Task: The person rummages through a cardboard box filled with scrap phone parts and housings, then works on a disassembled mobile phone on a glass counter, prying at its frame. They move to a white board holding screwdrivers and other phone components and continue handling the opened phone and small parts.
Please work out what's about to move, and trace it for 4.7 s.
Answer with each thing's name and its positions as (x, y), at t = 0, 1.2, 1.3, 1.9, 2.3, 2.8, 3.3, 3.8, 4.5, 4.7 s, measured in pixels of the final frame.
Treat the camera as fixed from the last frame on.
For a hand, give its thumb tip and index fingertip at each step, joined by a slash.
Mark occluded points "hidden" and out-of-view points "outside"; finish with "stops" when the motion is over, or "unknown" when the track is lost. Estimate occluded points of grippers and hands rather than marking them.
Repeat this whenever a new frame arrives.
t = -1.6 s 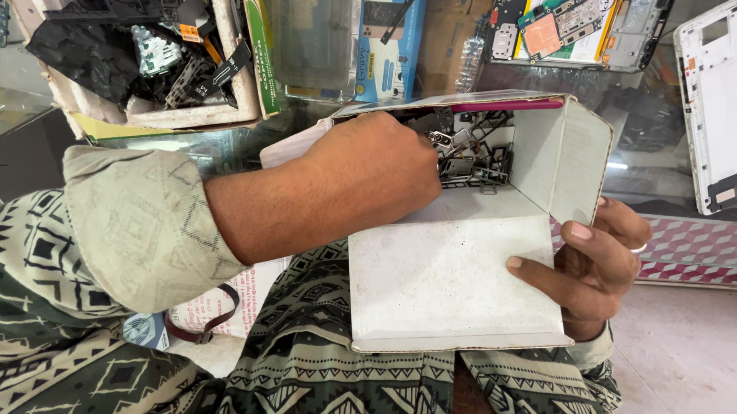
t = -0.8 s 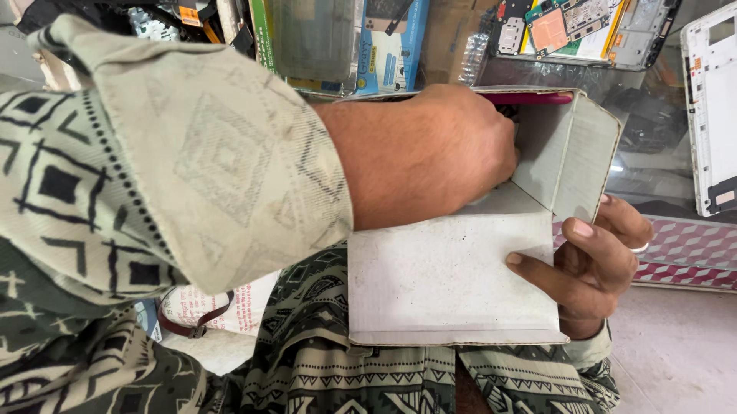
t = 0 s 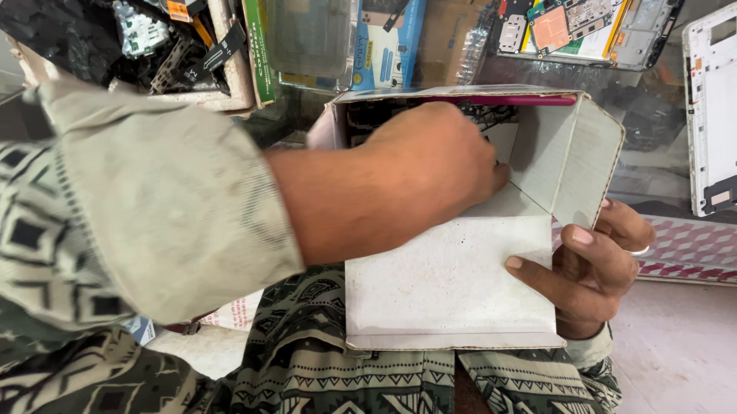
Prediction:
white cardboard box of scrap parts: (458, 219) (457, 217) (456, 218) (454, 217) (453, 219) (455, 217) (453, 204) (454, 198) stops
small orange flex cable with silver end: hidden hidden hidden hidden hidden hidden (476, 123) (467, 94) (472, 100) (473, 95)
left hand: (427, 191)/(463, 178) (484, 179)/(494, 175) (503, 177)/(499, 174) (473, 184)/(470, 167) (472, 178)/(477, 163) (504, 188)/(507, 176) (476, 126)/(469, 126) (463, 98)/(459, 103) (468, 99)/(468, 106) (469, 93)/(464, 104)
right hand: (496, 264)/(501, 266) (492, 258)/(505, 269) (488, 262)/(498, 273) (498, 261)/(503, 275) (498, 263)/(507, 280) (492, 266)/(508, 278) (496, 253)/(506, 254) (483, 255)/(507, 244) (488, 249)/(505, 240) (492, 247)/(507, 238)

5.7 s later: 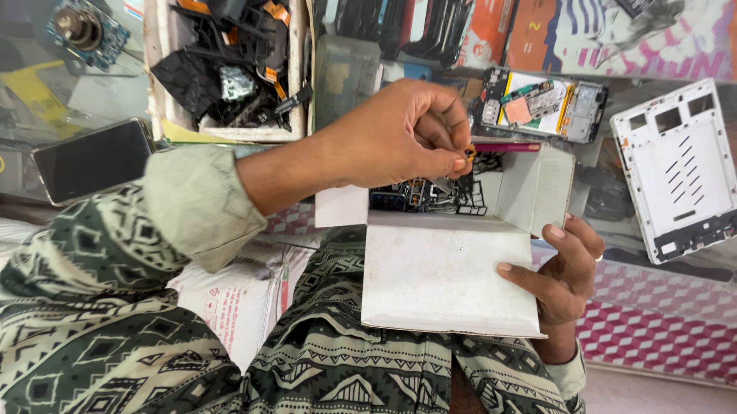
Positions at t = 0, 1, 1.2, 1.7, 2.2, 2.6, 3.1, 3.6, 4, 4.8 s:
white cardboard box of scrap parts: (454, 230) (485, 226) (489, 224) (525, 232) (498, 265) (472, 269) (473, 261) (473, 256) (473, 257) (474, 247)
small orange flex cable with silver end: (470, 154) (382, 129) stops
left hand: (471, 166)/(466, 151) (329, 195)/(333, 162) (325, 195)/(325, 162) (386, 172)/(390, 129) (337, 194)/(342, 170) (440, 251)/(438, 248) (427, 208)/(428, 205) (417, 232)/(416, 229) (407, 204)/(402, 199) (395, 223)/(405, 216)
right hand: (483, 280)/(496, 270) (561, 347)/(546, 264) (558, 332)/(556, 265) (583, 336)/(599, 281) (542, 307)/(564, 303) (511, 301)/(532, 308) (501, 300)/(513, 303) (498, 299)/(510, 301) (501, 298)/(509, 300) (491, 308)/(513, 296)

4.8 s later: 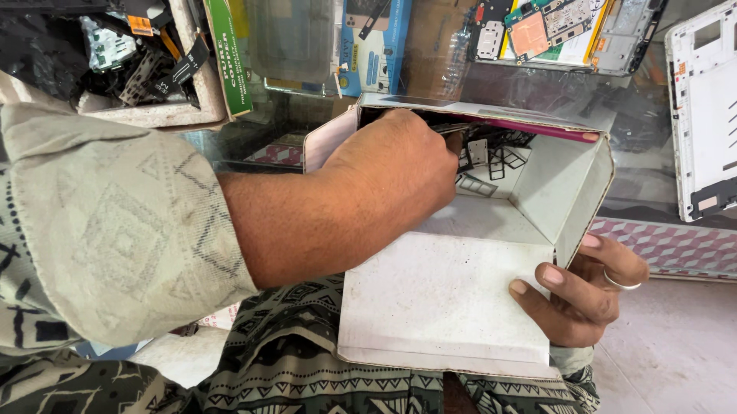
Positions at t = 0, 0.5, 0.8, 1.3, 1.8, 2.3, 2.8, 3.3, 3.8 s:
white cardboard box of scrap parts: (456, 236) (456, 236) (455, 235) (454, 230) (456, 231) (453, 231) (452, 230) (453, 227) (460, 217)
left hand: (363, 201)/(375, 191) (382, 222)/(403, 217) (373, 205)/(386, 199) (372, 191)/(379, 189) (372, 209)/(379, 202) (345, 223)/(355, 211) (341, 227)/(354, 217) (361, 215)/(370, 195) (373, 218)/(381, 198)
right hand: (473, 312)/(499, 299) (473, 303)/(500, 292) (481, 289)/(498, 289) (492, 291)/(504, 289) (500, 291)/(506, 286) (494, 289)/(504, 285) (494, 288)/(502, 284) (500, 287)/(503, 288) (502, 272)/(510, 283)

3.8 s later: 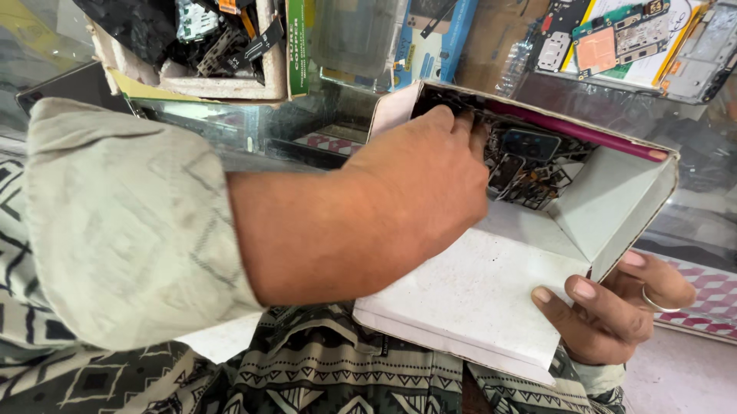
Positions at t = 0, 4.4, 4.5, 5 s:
right hand: (530, 294)/(538, 306) (564, 240)/(572, 239) (568, 240)/(579, 241) (565, 251)/(579, 245)

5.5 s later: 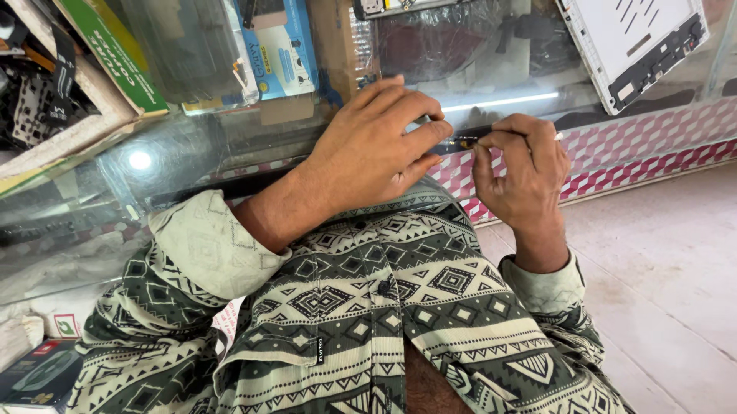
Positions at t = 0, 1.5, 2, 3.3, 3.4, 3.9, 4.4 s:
small black and gold flex cable: (465, 143) (477, 102) (506, 59) (469, 44) (472, 32) (464, 34) (455, 39)
disassembled phone with exposed battery and circuit board: outside outside outside (428, 82) stops
left hand: (437, 165)/(445, 132) (464, 103)/(460, 101) (500, 62)/(497, 54) (416, 126)/(454, 42) (416, 127)/(450, 49) stops
right hand: (484, 142)/(492, 142) (490, 123)/(506, 94) (518, 66)/(516, 61) (485, 43)/(484, 33) (482, 30)/(482, 22) (479, 25)/(477, 18) (471, 34)/(467, 28)

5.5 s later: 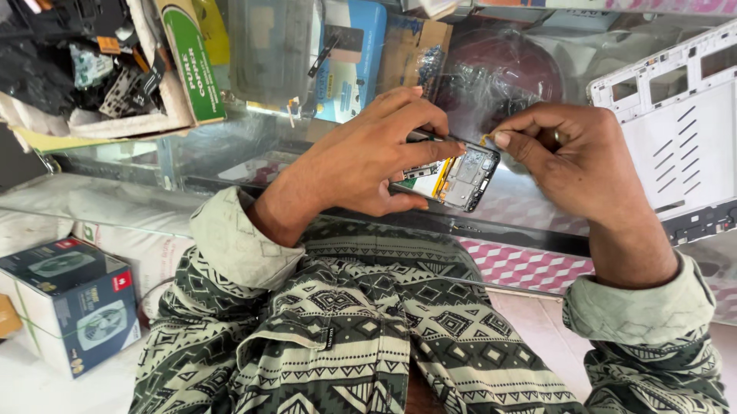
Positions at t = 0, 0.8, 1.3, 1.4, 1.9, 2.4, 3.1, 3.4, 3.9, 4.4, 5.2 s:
small black and gold flex cable: (486, 138) (487, 140) (465, 150) (469, 150) (457, 134) (454, 137) (458, 141) (456, 144) (456, 142) (460, 146) (468, 148)
disassembled phone with exposed battery and circuit board: (440, 170) (441, 172) (425, 180) (425, 180) (425, 180) (425, 180) (425, 180) (425, 180) (441, 173) (444, 173) (447, 175)
left hand: (418, 210)/(463, 152) (429, 214)/(468, 147) (461, 171)/(465, 138) (460, 167)/(463, 137) (445, 138)/(451, 92) (447, 141)/(460, 109) (443, 150)/(464, 124) (444, 152)/(458, 130) (440, 146)/(453, 130) (441, 148)/(461, 134) (449, 160)/(466, 138)
right hand: (500, 138)/(496, 136) (496, 143)/(491, 140) (480, 155)/(478, 152) (478, 157)/(476, 154) (467, 143)/(472, 128) (459, 145)/(467, 135) (468, 149)/(471, 144) (466, 150)/(468, 145) (551, 117)/(556, 115) (537, 121)/(544, 117) (476, 163)/(497, 137)

